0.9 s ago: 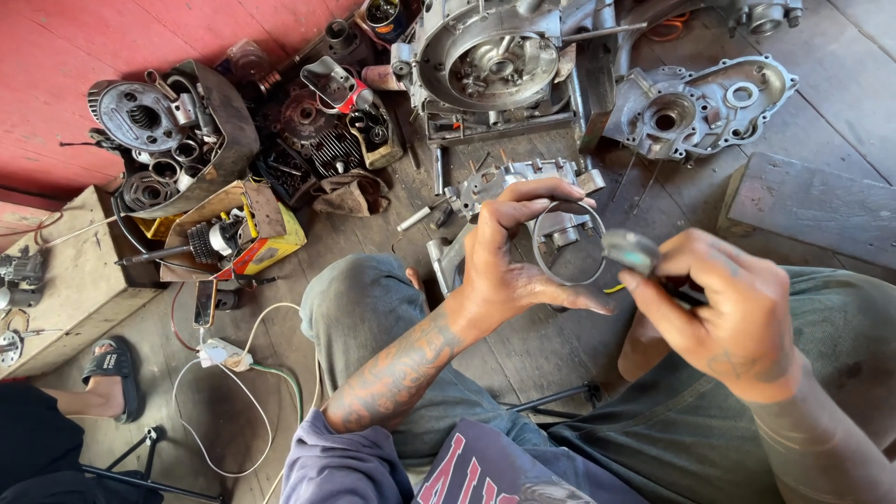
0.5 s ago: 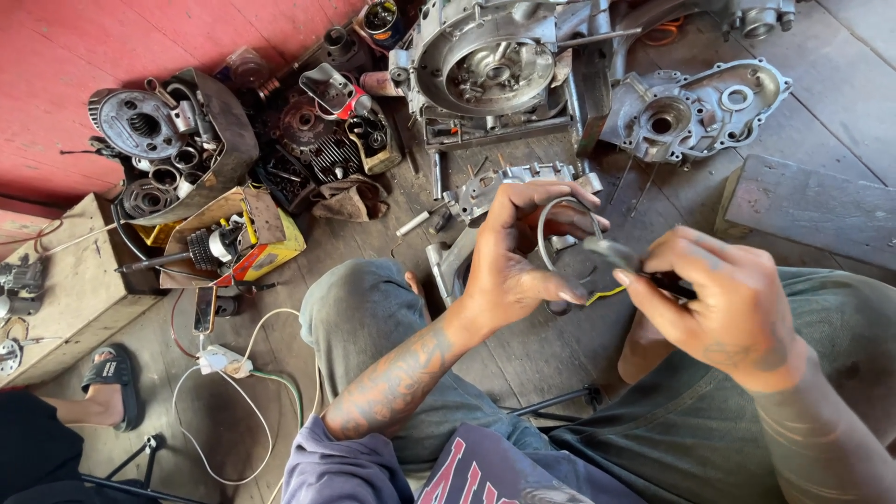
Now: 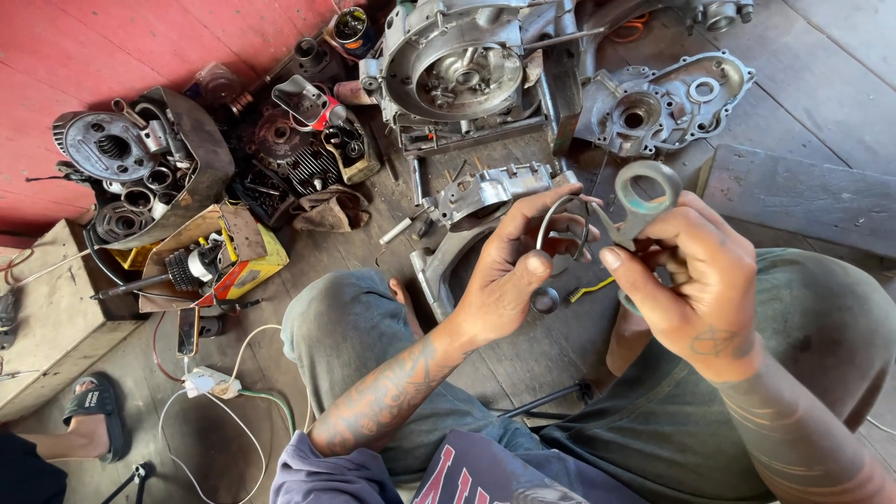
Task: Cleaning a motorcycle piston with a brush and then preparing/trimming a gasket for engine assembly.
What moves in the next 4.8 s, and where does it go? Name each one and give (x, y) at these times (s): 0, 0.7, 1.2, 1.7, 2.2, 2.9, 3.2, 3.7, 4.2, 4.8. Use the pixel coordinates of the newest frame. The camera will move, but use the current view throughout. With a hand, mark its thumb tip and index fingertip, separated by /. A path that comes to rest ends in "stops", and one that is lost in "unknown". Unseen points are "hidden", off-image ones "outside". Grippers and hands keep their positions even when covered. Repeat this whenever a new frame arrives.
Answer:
thin metal ring: (563, 234) (569, 242) (565, 248) (562, 252) (571, 247) (573, 252) (576, 258) (592, 271) (587, 275) (583, 277)
grey and teal scissors: (622, 235) (596, 228) (583, 244) (580, 239) (596, 226) (657, 247) (624, 247) (613, 254) (613, 242) (606, 251)
left hand: (540, 261)/(573, 190) (575, 269)/(581, 204) (576, 271)/(578, 214) (570, 271)/(575, 215) (575, 275)/(578, 215) (588, 310)/(559, 215) (596, 321)/(564, 220) (597, 326)/(596, 233) (582, 300)/(600, 251) (576, 277)/(601, 268)
right hand: (608, 247)/(635, 251) (584, 245)/(608, 249) (570, 257)/(594, 260) (563, 255)/(589, 257) (581, 239)/(602, 242) (636, 251)/(664, 251) (608, 253)/(637, 251) (601, 264)/(627, 250) (603, 251)/(624, 241) (600, 254)/(622, 248)

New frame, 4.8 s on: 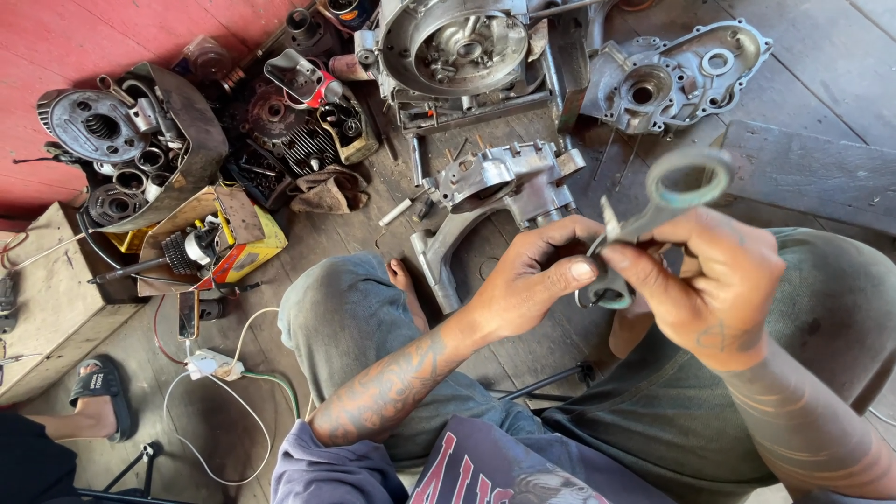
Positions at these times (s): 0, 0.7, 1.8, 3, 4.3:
thin metal ring: (595, 266) (603, 261) (612, 263) (603, 251) (563, 222)
grey and teal scissors: (619, 238) (625, 240) (636, 237) (760, 186) (615, 233)
left hand: (589, 266)/(613, 256) (605, 289)/(621, 229) (628, 319)/(611, 219) (608, 318)/(586, 202) (566, 266)/(572, 174)
right hand: (613, 242)/(637, 234) (621, 241)/(636, 227) (624, 240)/(652, 229) (760, 188)/(760, 174) (630, 247)/(629, 234)

